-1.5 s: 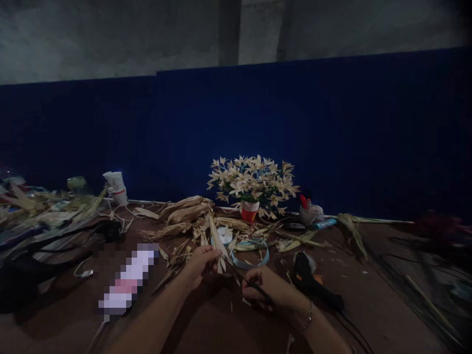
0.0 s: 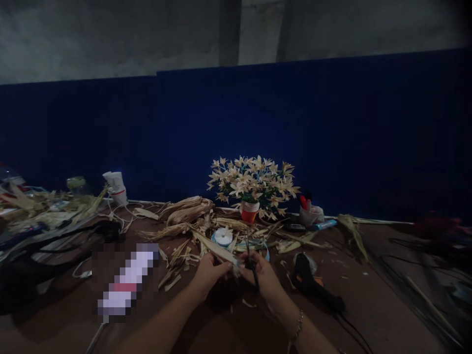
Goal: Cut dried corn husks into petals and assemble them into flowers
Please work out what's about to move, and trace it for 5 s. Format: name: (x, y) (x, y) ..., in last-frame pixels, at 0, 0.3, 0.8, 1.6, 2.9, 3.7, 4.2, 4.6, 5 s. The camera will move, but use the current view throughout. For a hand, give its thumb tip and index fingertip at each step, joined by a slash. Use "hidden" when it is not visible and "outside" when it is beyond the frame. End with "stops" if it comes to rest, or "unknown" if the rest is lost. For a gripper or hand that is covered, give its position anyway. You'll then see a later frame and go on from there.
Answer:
black-handled scissors: (251, 264) (249, 264) (250, 262) (251, 263) (249, 264) (237, 272) stops
long pale corn husk strip: (215, 249) (205, 244) (204, 246) (215, 250) (217, 240) (201, 232) (206, 235) stops
left hand: (233, 262)/(229, 261) (220, 248)/(218, 251) (221, 249)/(223, 251) (235, 265)/(233, 269) (233, 259)/(233, 263) (214, 244)/(216, 244) (223, 250)/(223, 249) stops
right hand: (239, 267)/(244, 258) (240, 273)/(241, 262) (240, 265)/(241, 258) (244, 262)/(246, 273) (243, 260)/(247, 278) (229, 284)/(232, 288) (229, 280)/(232, 285) stops

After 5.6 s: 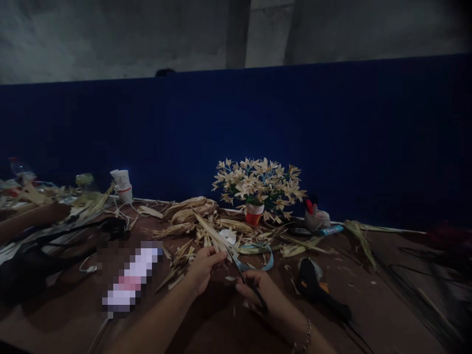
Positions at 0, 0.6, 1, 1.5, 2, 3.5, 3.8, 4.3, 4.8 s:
black-handled scissors: (243, 277) (244, 280) (244, 284) (245, 285) (247, 290) (252, 289) stops
left hand: (227, 252)/(228, 254) (228, 258)/(228, 261) (226, 265)/(226, 266) (224, 260)/(223, 262) unknown
right hand: (235, 285)/(242, 290) (239, 290)/(246, 295) (242, 296)/(250, 302) (243, 296)/(249, 303) (242, 300)/(244, 298) (249, 307)/(250, 302) (248, 297)/(248, 297) stops

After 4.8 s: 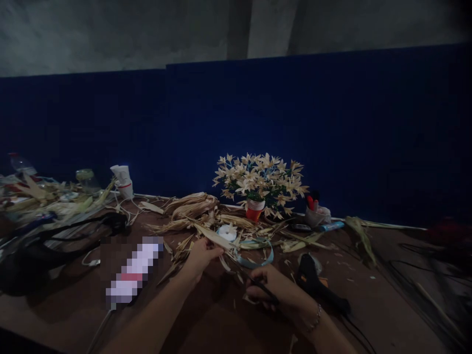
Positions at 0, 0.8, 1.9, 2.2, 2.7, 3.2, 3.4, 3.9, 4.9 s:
black-handled scissors: (252, 281) (251, 280) (250, 280) (249, 279) (247, 278) (249, 279) (252, 282) (247, 273) (255, 264)
long pale corn husk strip: (214, 237) (209, 241) (207, 239) (207, 238) (207, 239) (209, 239) (207, 238) (218, 245) (214, 236)
left hand: (225, 250)/(223, 242) (224, 249)/(223, 241) (223, 246)/(223, 246) (223, 245)/(223, 244) (223, 246)/(224, 245) (224, 246)/(224, 244) (222, 243)/(221, 241) (237, 260)/(237, 257) (227, 247)/(225, 247)
right hand: (247, 290)/(249, 292) (243, 286)/(246, 289) (242, 285)/(247, 288) (241, 284)/(245, 288) (241, 284)/(243, 288) (239, 283)/(244, 288) (243, 287)/(248, 289) (243, 267)/(240, 258) (243, 265)/(245, 257)

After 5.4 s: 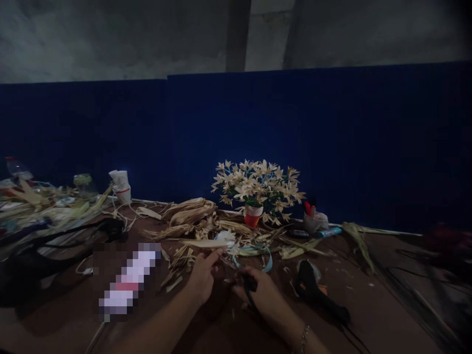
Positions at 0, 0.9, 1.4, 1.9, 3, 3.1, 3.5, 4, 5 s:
black-handled scissors: (243, 277) (241, 277) (242, 276) (258, 268) (253, 267) (256, 266) (253, 268) (255, 266) (257, 266)
long pale corn husk strip: (206, 244) (211, 249) (208, 246) (218, 251) (203, 246) stops
left hand: (222, 250)/(221, 249) (230, 258)/(230, 258) (223, 252)/(225, 252) (233, 264)/(232, 260) (239, 268)/(235, 271) (239, 269)/(237, 272) (240, 274)/(237, 278) (242, 276)/(238, 275) (238, 266)/(234, 269)
right hand: (237, 288)/(236, 280) (235, 283)/(234, 280) (235, 286)/(236, 280) (245, 268)/(249, 255) (239, 273)/(245, 260) (242, 272)/(246, 261) (241, 272)/(246, 262) (241, 271)/(245, 259) (245, 266)/(249, 258)

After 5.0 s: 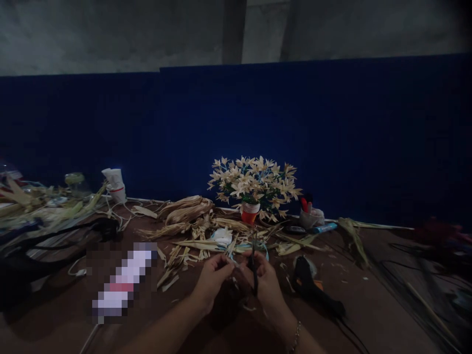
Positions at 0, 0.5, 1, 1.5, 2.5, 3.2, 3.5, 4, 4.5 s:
black-handled scissors: (254, 264) (236, 275) (235, 275) (236, 275) (250, 275) (247, 273) (246, 271) (243, 274) (238, 268)
small corn husk petal: (232, 263) (224, 256) (225, 258) (225, 258) (229, 273) (232, 270) (233, 269) (233, 269) (230, 262)
left hand: (234, 264)/(231, 267) (225, 257)/(224, 259) (228, 259)/(225, 262) (225, 257)/(222, 261) (228, 279)/(227, 277) (230, 270)/(232, 274) (231, 272)/(235, 273) stops
right hand: (241, 263)/(245, 256) (228, 287)/(226, 279) (227, 286)/(225, 280) (228, 283)/(229, 285) (238, 276)/(239, 260) (238, 274)/(238, 263) (238, 273)/(238, 261) (240, 274)/(236, 259) (243, 274)/(235, 261)

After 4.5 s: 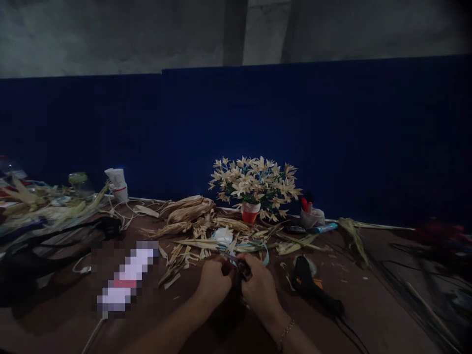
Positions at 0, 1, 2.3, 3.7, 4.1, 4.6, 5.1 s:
black-handled scissors: (238, 266) (236, 269) (252, 263) (250, 264) (244, 269) (239, 266) (248, 267)
right hand: (244, 272)/(236, 259) (246, 276)/(234, 261) (242, 260)/(246, 251) (240, 264)/(242, 254) (243, 268)/(237, 256) (245, 270)/(238, 257) (254, 267)/(247, 253)

